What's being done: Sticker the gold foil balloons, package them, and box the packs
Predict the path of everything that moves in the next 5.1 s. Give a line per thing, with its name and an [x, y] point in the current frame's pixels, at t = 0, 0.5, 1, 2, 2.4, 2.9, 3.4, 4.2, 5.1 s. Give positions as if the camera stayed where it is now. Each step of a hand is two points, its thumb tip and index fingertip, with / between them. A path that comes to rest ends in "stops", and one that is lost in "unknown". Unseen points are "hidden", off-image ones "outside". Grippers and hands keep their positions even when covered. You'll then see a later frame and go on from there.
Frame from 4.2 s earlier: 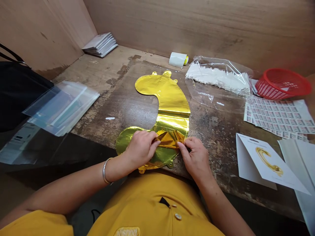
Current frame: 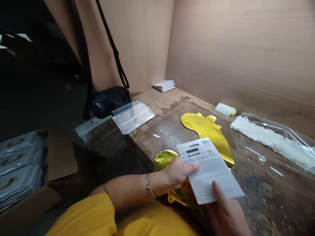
white folded packaging card with gold C: [209, 170] [212, 173] [215, 175] [212, 176] [210, 176] [214, 175] outside [235, 220] [216, 193]
small clear plastic sleeve: hidden [135, 116] [135, 116] [134, 117] [134, 116] [133, 114] [192, 163] stops
left hand: [205, 166]/[203, 160] [135, 112]/[133, 110] [135, 112]/[133, 110] [134, 111]/[132, 108] [135, 110]/[133, 107] [153, 111]/[153, 112] [204, 184]/[213, 171] [205, 186]/[214, 172] [200, 184]/[215, 176]

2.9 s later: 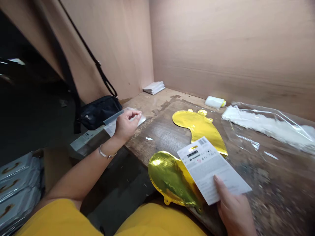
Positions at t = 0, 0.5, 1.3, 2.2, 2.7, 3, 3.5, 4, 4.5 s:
white folded packaging card with gold C: [212, 170] [300, 227] [240, 210] [218, 187] [233, 183] [230, 180] [242, 182] [239, 183] [222, 176]
small clear plastic sleeve: [121, 121] [187, 161] [189, 160] [186, 159] [213, 143] [214, 143] [233, 150] [231, 163] [223, 171]
left hand: [140, 115]/[141, 116] [201, 181]/[208, 166] [202, 183]/[210, 167] [196, 181]/[210, 171] [224, 166]/[219, 160] [225, 171]/[222, 165] [225, 181]/[225, 176] [238, 203]/[230, 186] [226, 187]/[223, 179]
right hand: [216, 174]/[215, 170] [301, 232]/[302, 224] [248, 212]/[239, 204] [223, 187]/[217, 176] [237, 194]/[240, 179] [235, 192]/[236, 180] [255, 191]/[253, 184] [253, 195]/[249, 192] [234, 221]/[242, 211]

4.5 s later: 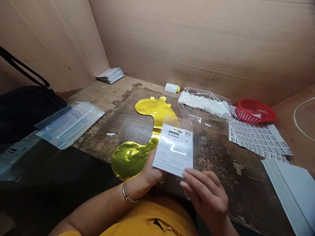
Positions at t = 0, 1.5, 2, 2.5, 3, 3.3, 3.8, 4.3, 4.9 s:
white folded packaging card with gold C: [175, 151] [165, 144] stops
small clear plastic sleeve: [175, 147] [166, 146] stops
white straw: hidden hidden hidden hidden hidden [200, 144] [187, 160] [176, 151] hidden
left hand: [177, 158]/[176, 153] [170, 164]/[172, 146] [171, 163]/[171, 147] [171, 164]/[171, 146] [170, 163]/[170, 146] [173, 159]/[171, 146] [175, 156]/[170, 148] [169, 162]/[171, 138] [167, 151]/[170, 138]
right hand: [184, 181]/[186, 173] [195, 112]/[194, 112] [193, 106]/[196, 105] [192, 105]/[196, 104] [200, 99]/[201, 103] [215, 160]/[215, 157] [192, 166]/[190, 170] [183, 156]/[183, 158] [180, 158]/[181, 162]

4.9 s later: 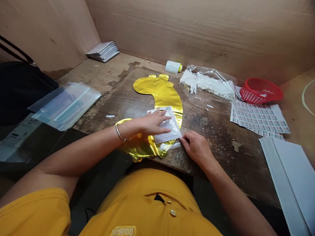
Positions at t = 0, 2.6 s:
left hand: [168, 131]/[171, 118] [166, 147]/[170, 142]
right hand: [181, 137]/[182, 141] [210, 208]/[208, 212]

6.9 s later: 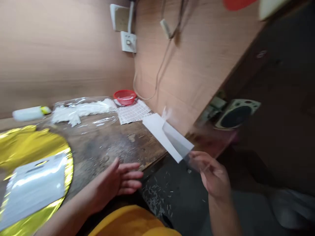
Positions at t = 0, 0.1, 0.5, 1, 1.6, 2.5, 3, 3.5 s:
white folded packaging card with gold C: [35, 187] [35, 187] [35, 187] [35, 187] [35, 187] [35, 187] [35, 187] [41, 183]
small clear plastic sleeve: [35, 187] [35, 187] [35, 187] [35, 187] [35, 187] [35, 187] [35, 187] [41, 183]
large clear plastic bag: [182, 144] [149, 186] [131, 169] [117, 158] [119, 147] [126, 150] [125, 149] [124, 145]
right hand: [198, 160]/[197, 159] [180, 166]/[176, 166] [143, 146]/[143, 136] [122, 160]/[119, 157] [131, 151]/[125, 151] [133, 168]/[127, 165] [135, 167]/[128, 160] [131, 152]/[129, 149]

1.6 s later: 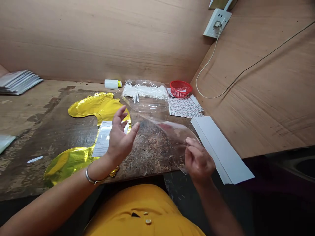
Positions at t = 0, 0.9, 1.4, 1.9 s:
white folded packaging card with gold C: [105, 139] [105, 139] [105, 139] [113, 139]
small clear plastic sleeve: [105, 139] [105, 139] [105, 139] [113, 139]
left hand: [138, 125]/[128, 109] [155, 159]/[161, 150] [156, 159]/[161, 150] [110, 147]/[113, 134]
right hand: [186, 148]/[183, 146] [175, 163]/[170, 156] [176, 163]/[171, 152] [182, 149]/[177, 143]

